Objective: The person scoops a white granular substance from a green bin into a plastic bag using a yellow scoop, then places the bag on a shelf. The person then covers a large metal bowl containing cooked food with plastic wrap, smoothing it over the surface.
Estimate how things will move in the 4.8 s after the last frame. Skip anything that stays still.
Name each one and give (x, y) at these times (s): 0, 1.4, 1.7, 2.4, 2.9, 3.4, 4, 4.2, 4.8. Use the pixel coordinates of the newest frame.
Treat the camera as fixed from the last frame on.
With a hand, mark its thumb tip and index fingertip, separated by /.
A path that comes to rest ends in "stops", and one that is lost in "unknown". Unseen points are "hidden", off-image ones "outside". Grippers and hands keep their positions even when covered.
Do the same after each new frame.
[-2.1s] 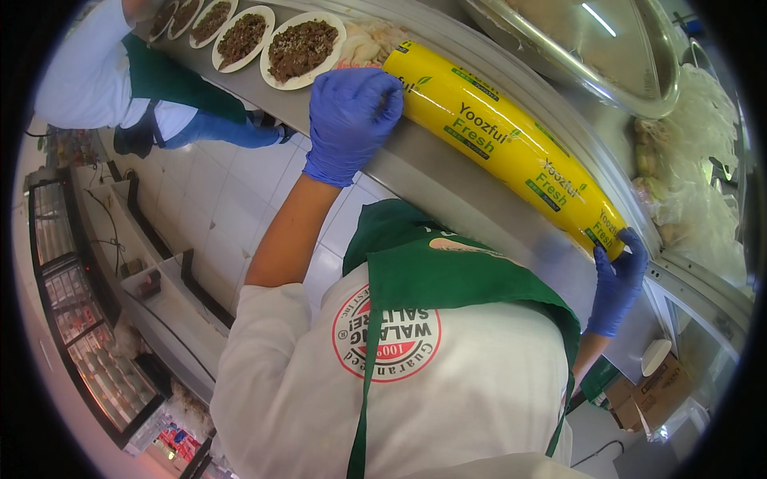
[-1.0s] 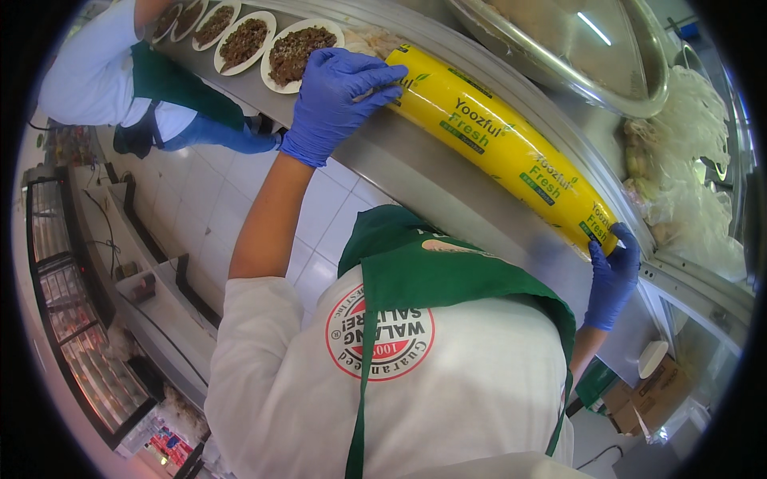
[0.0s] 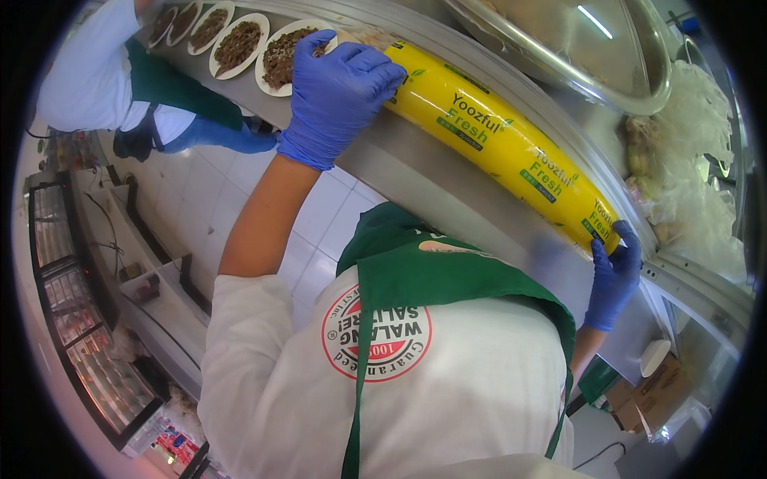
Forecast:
yellow roll of plastic wrap: (508, 139) (504, 152) (500, 152) (501, 152) (494, 154) (489, 153) (491, 150) stops
left hand: (392, 77)/(393, 73) (406, 108)/(396, 103) (415, 120)/(400, 107) (423, 132)/(415, 120) (412, 140)/(404, 127) (420, 153)/(409, 142) (431, 157)/(425, 139) (427, 157)/(421, 144) (441, 150)/(431, 143)
right hand: (596, 244)/(618, 224) (595, 245)/(617, 225) (595, 243)/(617, 223) (538, 214)/(566, 174) (448, 137)/(456, 111) (447, 134)/(454, 122) (444, 129)/(443, 106) (435, 123)/(432, 103) (458, 105)/(464, 99)

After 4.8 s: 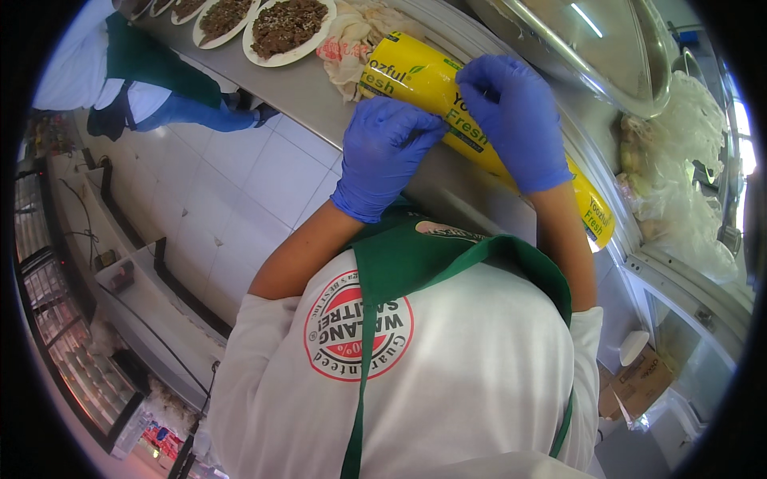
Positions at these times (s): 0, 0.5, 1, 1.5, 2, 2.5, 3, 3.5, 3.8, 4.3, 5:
yellow roll of plastic wrap: (494, 129) (498, 123) (496, 122) (496, 119) (495, 118) (497, 117) (499, 116) (498, 116) (501, 115) (499, 119) (496, 126)
left hand: (441, 132)/(432, 124) (441, 128)/(435, 119) (441, 123)/(436, 114) (443, 120)/(438, 113) (443, 122)/(439, 113) (444, 118)/(440, 112) (447, 118)/(443, 111) (448, 120)/(442, 112) (448, 117)/(445, 105) (445, 113)/(443, 69) (432, 98)/(427, 75)
right hand: (463, 86)/(470, 80) (462, 83)/(465, 81) (446, 85)/(457, 77) (464, 68)/(471, 66) (456, 74)/(458, 72) (459, 75)/(468, 71) (461, 68)/(469, 64) (467, 80)/(464, 73) (464, 66)/(467, 61) (483, 89)/(484, 64) (442, 117)/(464, 69)

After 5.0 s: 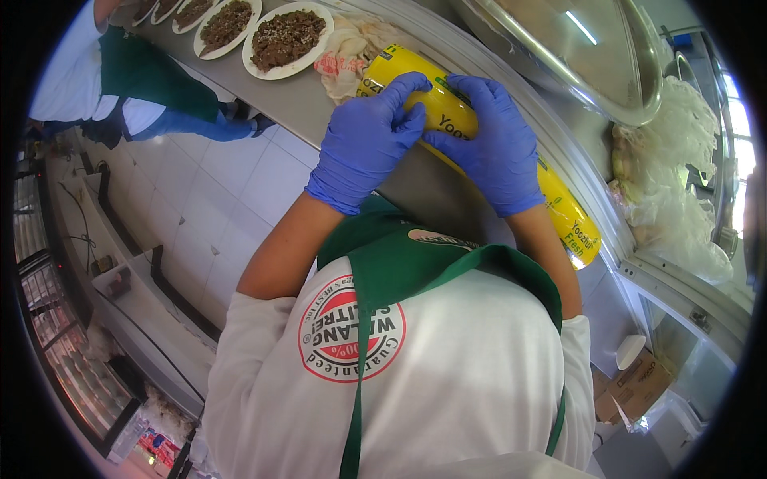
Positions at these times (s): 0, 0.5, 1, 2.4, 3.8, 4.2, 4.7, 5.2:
yellow roll of plastic wrap: (487, 140) (487, 139) (486, 136) (488, 132) (489, 135) (488, 135) (490, 137) (504, 149)
left hand: (422, 113)/(418, 90) (428, 118)/(415, 86) (421, 116)/(402, 71) (423, 110)/(417, 68) (425, 107)/(418, 63) (425, 107)/(416, 63) (432, 139)/(439, 105) (453, 144)/(465, 136)
right hand: (432, 132)/(454, 83) (438, 129)/(453, 84) (431, 118)/(435, 81) (454, 109)/(457, 103) (448, 114)/(456, 106) (443, 126)/(439, 115) (454, 149)/(452, 128) (485, 161)/(487, 140)

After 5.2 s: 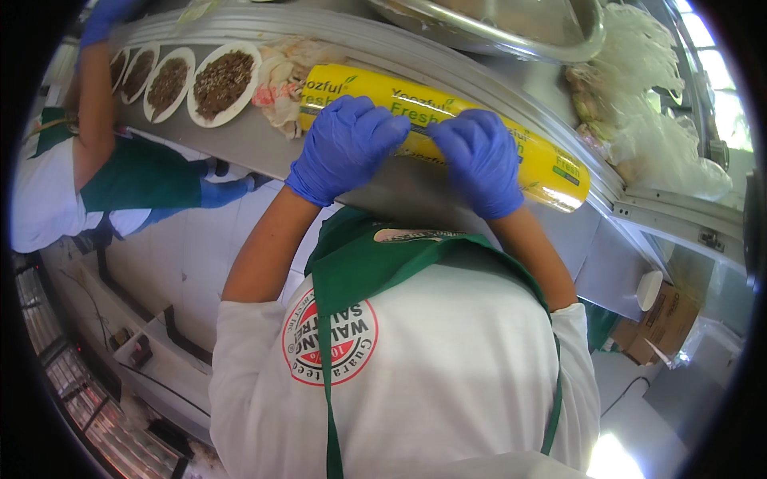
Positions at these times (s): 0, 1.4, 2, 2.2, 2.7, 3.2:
yellow roll of plastic wrap: (448, 129) (482, 151) (465, 144) (469, 143) (470, 143) (450, 141)
left hand: (396, 140)/(404, 129) (415, 156)/(426, 143) (419, 153)/(419, 143) (421, 151)/(419, 142) (414, 148)/(418, 136) (361, 107)/(360, 96)
right hand: (433, 148)/(426, 126) (507, 173)/(530, 170) (530, 181)/(554, 187) (539, 189)/(561, 187) (560, 191)/(578, 194) (591, 185)/(598, 178)

